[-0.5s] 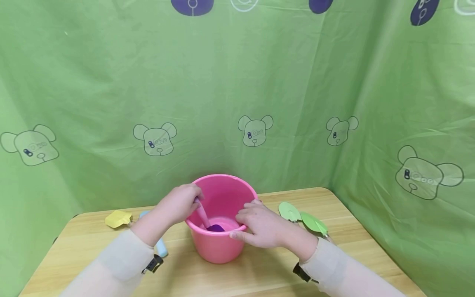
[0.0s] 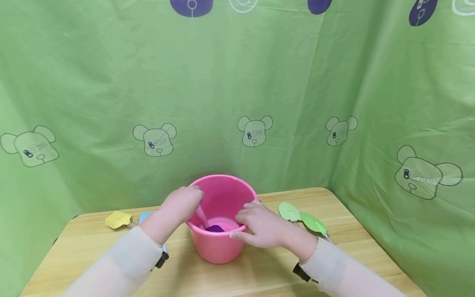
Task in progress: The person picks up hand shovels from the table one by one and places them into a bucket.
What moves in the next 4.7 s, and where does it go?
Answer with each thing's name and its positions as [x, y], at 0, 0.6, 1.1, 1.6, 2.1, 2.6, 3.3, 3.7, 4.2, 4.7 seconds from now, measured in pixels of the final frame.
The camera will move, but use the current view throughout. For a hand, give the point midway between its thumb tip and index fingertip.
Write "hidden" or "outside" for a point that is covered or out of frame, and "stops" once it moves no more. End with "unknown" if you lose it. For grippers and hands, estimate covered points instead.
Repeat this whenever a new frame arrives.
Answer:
left hand: [216, 214] [216, 215] [216, 215] [217, 213] [216, 203] [213, 197] [199, 194] [189, 196] [180, 199] [176, 216]

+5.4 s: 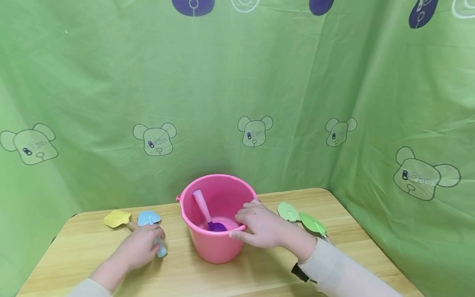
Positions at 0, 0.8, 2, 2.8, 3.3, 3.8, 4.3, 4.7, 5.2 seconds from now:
light blue shovel: [151, 223] [152, 225] [153, 225] [161, 220] [167, 229] [166, 228] [169, 230] stops
left hand: [175, 240] [174, 248] [176, 244] [185, 234] [187, 229] [187, 225] [187, 218] [186, 215] [184, 214]

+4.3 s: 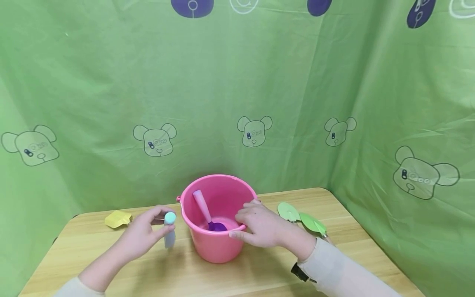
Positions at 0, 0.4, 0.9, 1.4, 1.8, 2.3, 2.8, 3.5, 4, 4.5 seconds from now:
light blue shovel: [169, 230] [171, 231] [171, 233] [168, 226] [163, 216] [160, 205] [155, 187] [176, 178] [198, 184] [207, 191]
left hand: [187, 218] [187, 215] [184, 214] [182, 205] [176, 193] [174, 179] [168, 159] [187, 150] [209, 159] [218, 167]

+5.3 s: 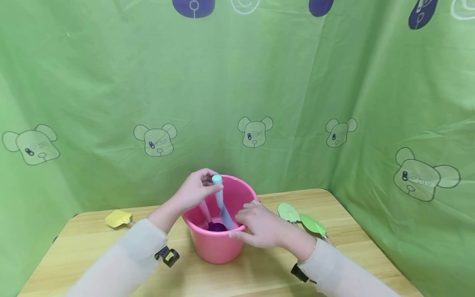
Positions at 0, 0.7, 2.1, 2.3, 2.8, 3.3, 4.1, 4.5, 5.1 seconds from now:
light blue shovel: [221, 204] [230, 209] [227, 214] [225, 215] [220, 217] [217, 223] [215, 227] stops
left hand: [233, 182] [243, 191] [237, 201] [233, 202] [228, 209] [228, 220] [226, 223] [220, 221] [220, 221]

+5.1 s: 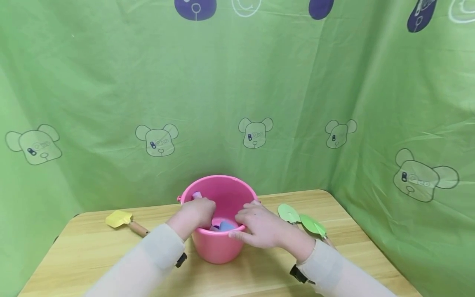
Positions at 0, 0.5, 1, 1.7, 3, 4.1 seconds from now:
left hand: [220, 221] [222, 221] [226, 215] [230, 199] [193, 193] [168, 217]

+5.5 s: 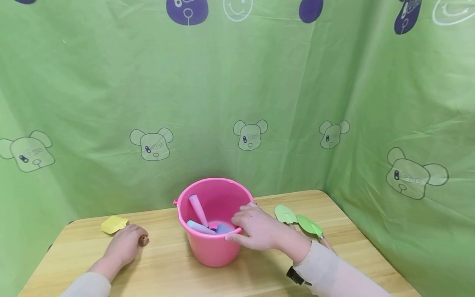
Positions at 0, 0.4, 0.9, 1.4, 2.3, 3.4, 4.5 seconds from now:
yellow shovel with wooden handle: [124, 228] [124, 228] [125, 229] [128, 232] [137, 239] [163, 247] [167, 245]
left hand: [159, 236] [157, 238] [155, 240] [159, 243] [171, 249] [181, 248] [186, 244]

